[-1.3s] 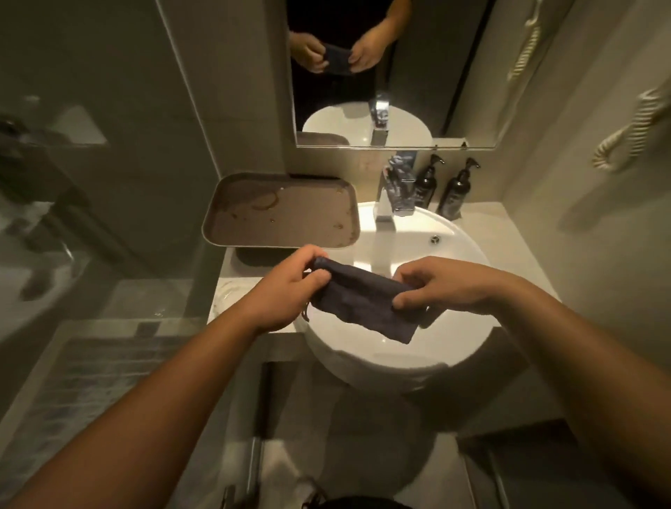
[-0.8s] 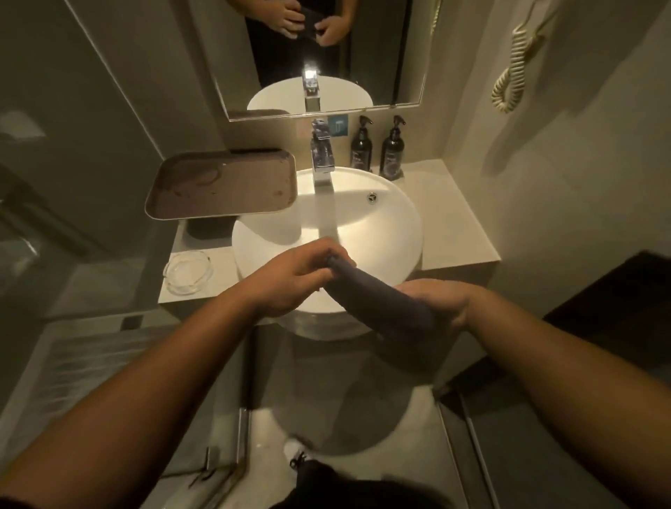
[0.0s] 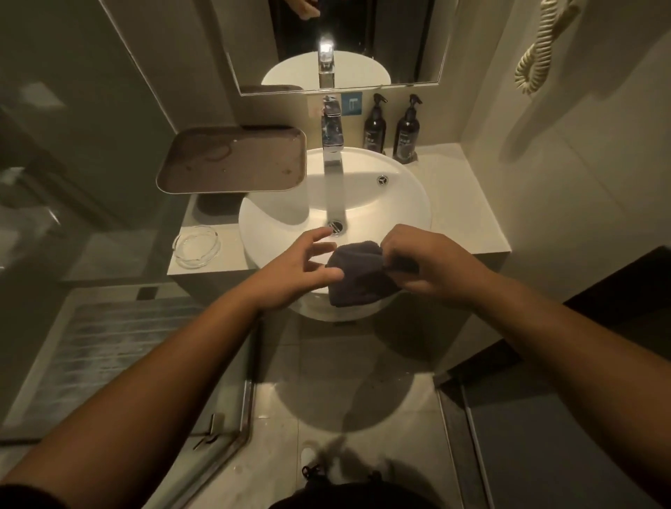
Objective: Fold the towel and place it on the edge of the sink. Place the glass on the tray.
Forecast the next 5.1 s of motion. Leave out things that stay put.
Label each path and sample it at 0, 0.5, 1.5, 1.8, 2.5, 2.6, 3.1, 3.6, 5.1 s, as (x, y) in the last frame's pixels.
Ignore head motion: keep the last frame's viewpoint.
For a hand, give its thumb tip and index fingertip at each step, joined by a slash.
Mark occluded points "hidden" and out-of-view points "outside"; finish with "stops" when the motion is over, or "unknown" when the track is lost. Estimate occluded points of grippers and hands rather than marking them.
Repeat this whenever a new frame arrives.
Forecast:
dark blue-grey towel: (360, 273) (370, 258) (339, 282) (345, 281) (344, 292) (344, 288) (358, 279) (343, 313) (335, 294)
left hand: (349, 273)/(340, 231) (325, 261)/(326, 256) (317, 282)/(317, 260) (319, 275)/(320, 253) (315, 288)/(321, 276) (309, 294)/(320, 277) (323, 274)/(332, 276) (313, 286)/(315, 283) (313, 299)/(306, 267)
right hand: (387, 275)/(385, 269) (386, 269)/(397, 214) (355, 285)/(353, 269) (364, 262)/(361, 259) (367, 263)/(352, 266) (366, 257)/(352, 259) (366, 253)/(357, 252) (377, 277)/(366, 270) (347, 294)/(353, 267)

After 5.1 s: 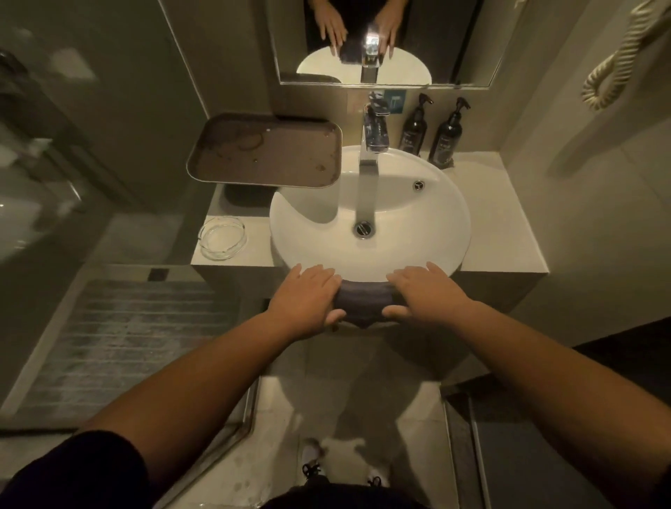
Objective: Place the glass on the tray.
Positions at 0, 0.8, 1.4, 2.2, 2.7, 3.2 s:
clear round glass ashtray: (221, 237) (221, 237) (221, 237) (220, 233) (211, 202) (234, 145)
left hand: (347, 308)/(341, 273) (259, 289)/(210, 250) (225, 258)/(189, 226) (226, 249)/(206, 220) (217, 224)/(191, 186) (235, 166)/(212, 127)
right hand: (382, 306)/(387, 277) (287, 286)/(291, 233) (230, 259)/(230, 224) (233, 250)/(229, 209) (219, 229)/(218, 189) (241, 171)/(248, 130)

